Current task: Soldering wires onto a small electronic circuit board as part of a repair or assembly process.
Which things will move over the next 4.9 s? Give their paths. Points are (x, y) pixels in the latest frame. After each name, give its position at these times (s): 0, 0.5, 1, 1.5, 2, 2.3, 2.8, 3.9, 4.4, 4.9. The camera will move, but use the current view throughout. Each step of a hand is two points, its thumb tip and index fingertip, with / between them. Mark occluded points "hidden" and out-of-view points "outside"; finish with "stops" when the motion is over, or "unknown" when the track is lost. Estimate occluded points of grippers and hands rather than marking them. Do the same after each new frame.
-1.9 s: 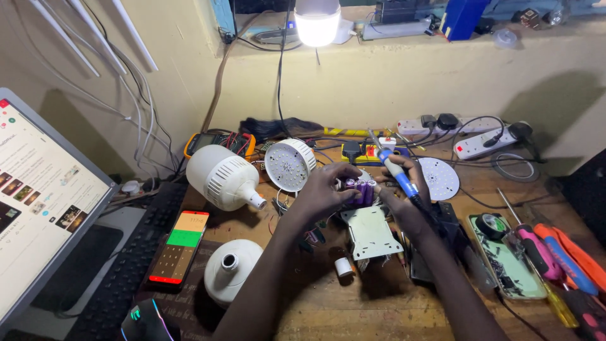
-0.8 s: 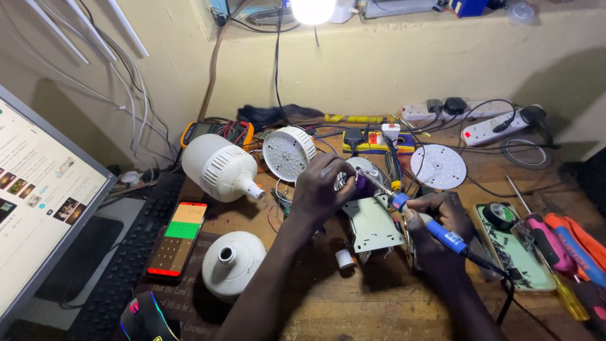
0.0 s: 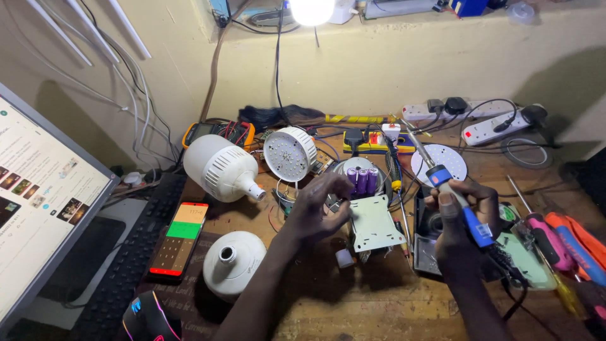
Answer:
blue soldering iron: (439, 177) (405, 150) (386, 144) (395, 146) (411, 190) (410, 198) (415, 196) (424, 193) (424, 193) (416, 197)
left hand: (347, 202)/(350, 190) (359, 182)/(359, 165) (362, 182)/(357, 167) (364, 181)/(355, 168) (363, 182)/(356, 167) (364, 181)/(357, 167) (364, 181)/(358, 171) stops
right hand: (446, 195)/(454, 187) (391, 179)/(413, 154) (372, 178)/(393, 146) (379, 176)/(402, 146) (418, 203)/(423, 195) (418, 207)/(422, 200) (425, 206)/(425, 200) (441, 199)/(439, 194) (440, 199)/(438, 196) (427, 209)/(427, 204)

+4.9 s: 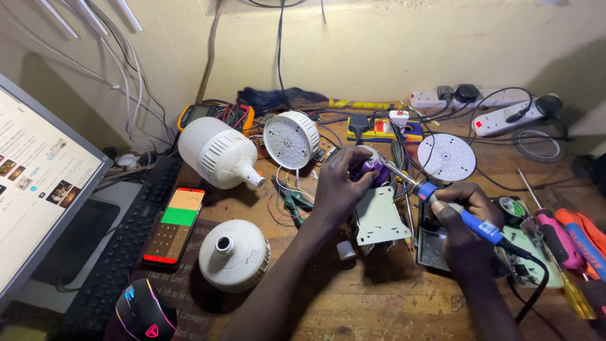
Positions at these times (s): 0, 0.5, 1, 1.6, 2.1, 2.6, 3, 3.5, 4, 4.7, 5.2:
blue soldering iron: (428, 191) (428, 191) (441, 186) (454, 184) (458, 183) (439, 149) (416, 158) (413, 161) (419, 150) (433, 189) (432, 189)
thin piece of solder wire: hidden hidden hidden hidden hidden (334, 152) (320, 140) (272, 137) (389, 168) (370, 155) (374, 159)
left hand: (373, 173)/(370, 160) (369, 175)/(362, 156) (313, 197)/(325, 188) (334, 240)/(333, 237) (349, 243)/(349, 240) (340, 157)/(338, 164) (329, 138)/(330, 141) (282, 136)/(284, 132) (387, 165)/(387, 163) (375, 153)/(375, 153) (375, 156)/(376, 155)
right hand: (439, 204)/(439, 199) (439, 204)/(439, 198) (456, 199)/(457, 193) (469, 196)/(469, 190) (475, 194)/(475, 188) (425, 194)/(451, 167) (404, 186)/(436, 167) (401, 189)/(429, 171) (404, 170)/(434, 156) (442, 193)/(447, 193) (440, 193)/(444, 194)

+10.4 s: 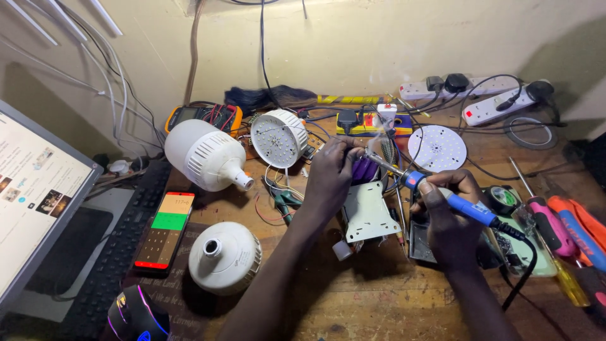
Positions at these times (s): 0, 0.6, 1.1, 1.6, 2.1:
blue soldering iron: (415, 181) (421, 179) (417, 181) (424, 170) (392, 134)
thin piece of solder wire: (361, 152) (351, 149) (353, 150) (350, 149) (343, 158)
left hand: (359, 145)/(361, 151) (352, 146)/(353, 149) (354, 147)/(356, 149) (352, 147)/(354, 147) (366, 161)/(361, 155)
right hand: (425, 184)/(428, 183) (431, 181)/(434, 182) (426, 184)/(429, 185) (434, 176)/(438, 176) (375, 160)/(400, 137)

